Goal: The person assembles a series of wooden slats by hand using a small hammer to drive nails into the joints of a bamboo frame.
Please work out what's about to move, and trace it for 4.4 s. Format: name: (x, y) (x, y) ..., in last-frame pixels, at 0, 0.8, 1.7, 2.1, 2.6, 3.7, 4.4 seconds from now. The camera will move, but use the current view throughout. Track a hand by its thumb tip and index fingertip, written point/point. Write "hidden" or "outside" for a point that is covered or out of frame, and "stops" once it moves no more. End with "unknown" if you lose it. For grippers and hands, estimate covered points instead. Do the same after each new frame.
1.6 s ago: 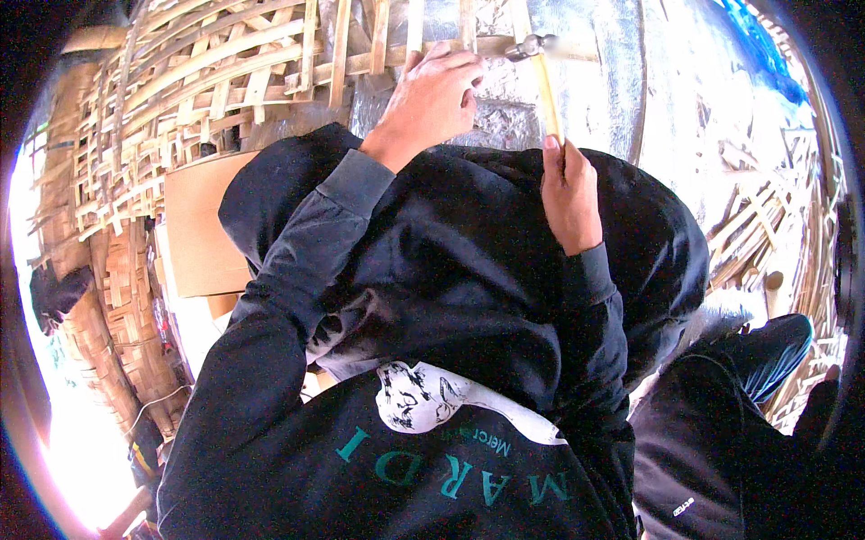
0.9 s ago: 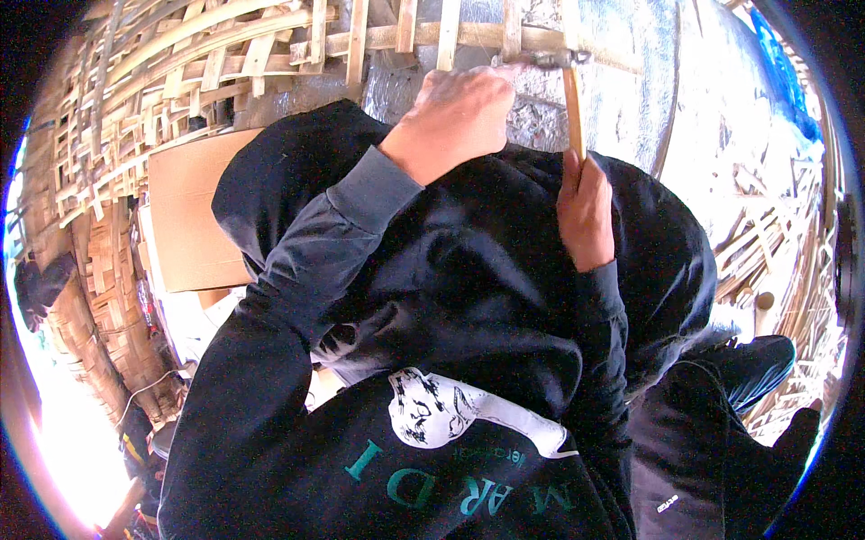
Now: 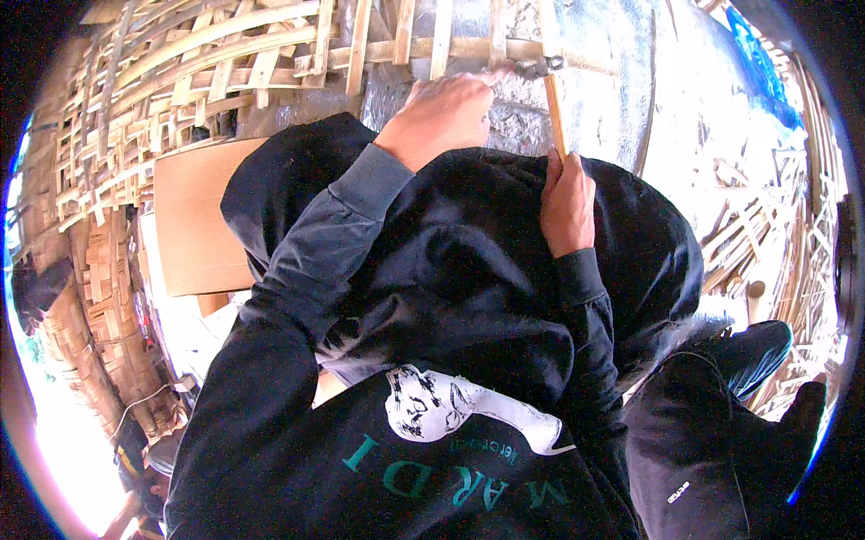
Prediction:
small hammer with wooden handle: (557, 126) (586, 138) (588, 132) (583, 133) (581, 130) (577, 135) (587, 140)
left hand: (480, 115)/(499, 73) (505, 91)/(510, 65) (513, 84)/(524, 67) (509, 80)/(516, 59) (517, 69)/(511, 54) (535, 73)/(536, 65) (553, 78)/(551, 69)
right hand: (552, 151)/(561, 171) (578, 167)/(584, 188) (578, 157)/(582, 182) (575, 158)/(578, 183) (571, 157)/(575, 180) (569, 160)/(575, 181) (579, 164)/(586, 185)

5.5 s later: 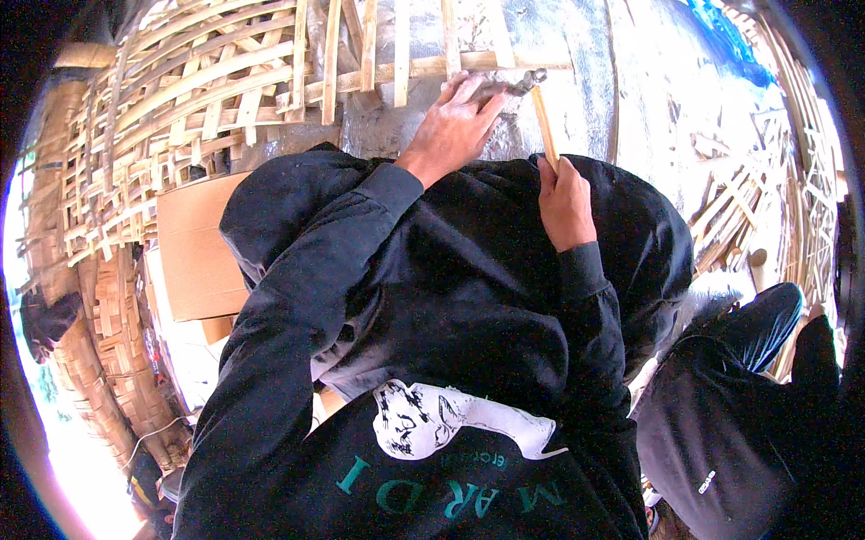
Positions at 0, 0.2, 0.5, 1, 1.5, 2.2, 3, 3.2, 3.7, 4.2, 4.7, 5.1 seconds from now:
small hammer with wooden handle: (546, 132) (548, 129) (545, 133) (542, 134) (550, 131) (549, 133) (553, 131) (553, 130) (569, 119) (572, 121) (575, 143) (543, 143)
left hand: (497, 118)/(504, 96) (496, 121)/(504, 94) (498, 126)/(508, 90) (499, 126)/(508, 92) (497, 125)/(504, 95) (492, 126)/(501, 101) (495, 122)/(499, 99) (487, 108)/(487, 82) (467, 92)/(458, 48) (459, 91)/(459, 54) (502, 118)/(516, 91) (483, 107)/(490, 73)
right hand: (541, 159)/(552, 176) (541, 158)/(552, 176) (540, 159)/(551, 173) (535, 159)/(547, 174) (539, 160)/(551, 173) (540, 161)/(552, 174) (542, 160)/(553, 172) (545, 156)/(556, 170) (547, 147)/(559, 161) (560, 146)/(571, 165) (561, 161)/(572, 181) (537, 172)/(551, 185)

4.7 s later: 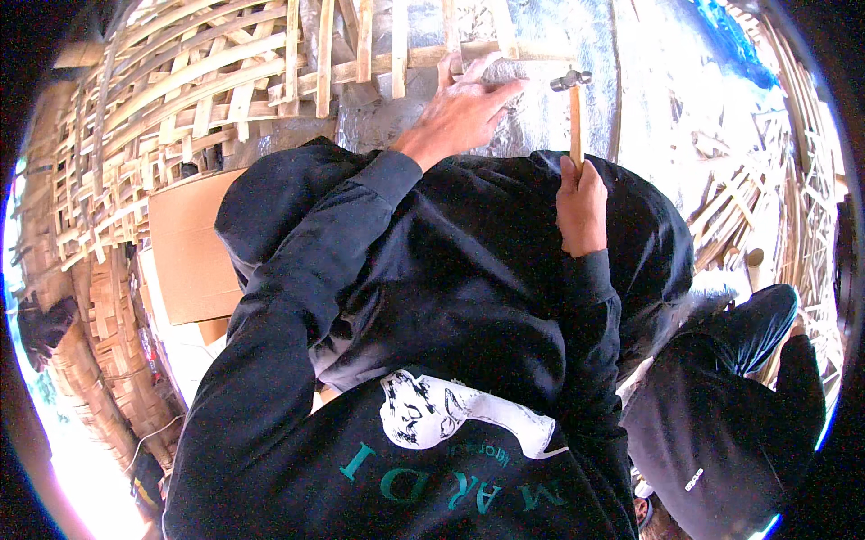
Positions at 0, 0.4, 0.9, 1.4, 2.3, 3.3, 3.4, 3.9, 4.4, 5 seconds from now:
small hammer with wooden handle: (577, 139) (545, 139) (544, 138) (540, 142) (546, 150) (558, 152) (553, 151) (554, 149) (550, 145) (563, 136)
left hand: (503, 112)/(518, 85) (484, 101)/(492, 66) (485, 106)/(488, 66) (487, 104)/(489, 68) (483, 103)/(479, 63) (486, 103)/(509, 73) (495, 102)/(514, 73) (506, 98)/(512, 73) (515, 82)/(528, 65) (506, 74)/(519, 65)
right hand: (563, 157)/(574, 178) (539, 168)/(553, 182) (535, 168)/(549, 172) (528, 168)/(538, 188) (535, 172)/(534, 197) (548, 159)/(547, 183) (544, 158)/(544, 182) (544, 154)/(539, 176) (540, 151)/(541, 176) (553, 142)/(552, 167)

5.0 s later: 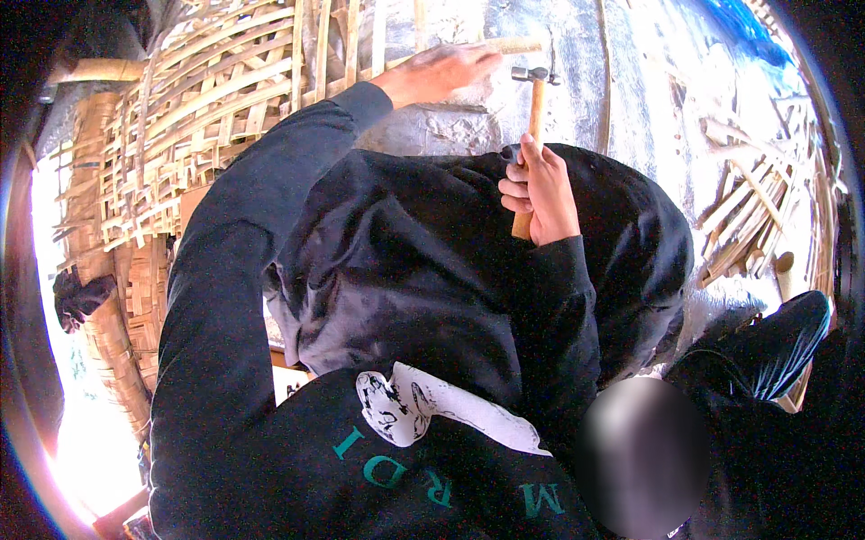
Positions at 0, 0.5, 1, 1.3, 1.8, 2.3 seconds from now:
small hammer with wooden handle: (535, 128) (548, 126) (546, 124) (547, 123) (549, 124) (563, 113)
left hand: (484, 76)/(495, 65) (456, 65)/(442, 62) (466, 53)/(464, 53) (464, 61)/(467, 52) (457, 73)/(476, 62) (454, 55)/(451, 41)
right hand: (526, 135)/(526, 160) (539, 128)/(537, 153) (536, 128)/(536, 152) (538, 129)/(536, 155) (536, 130)/(540, 156) (547, 127)/(548, 151)

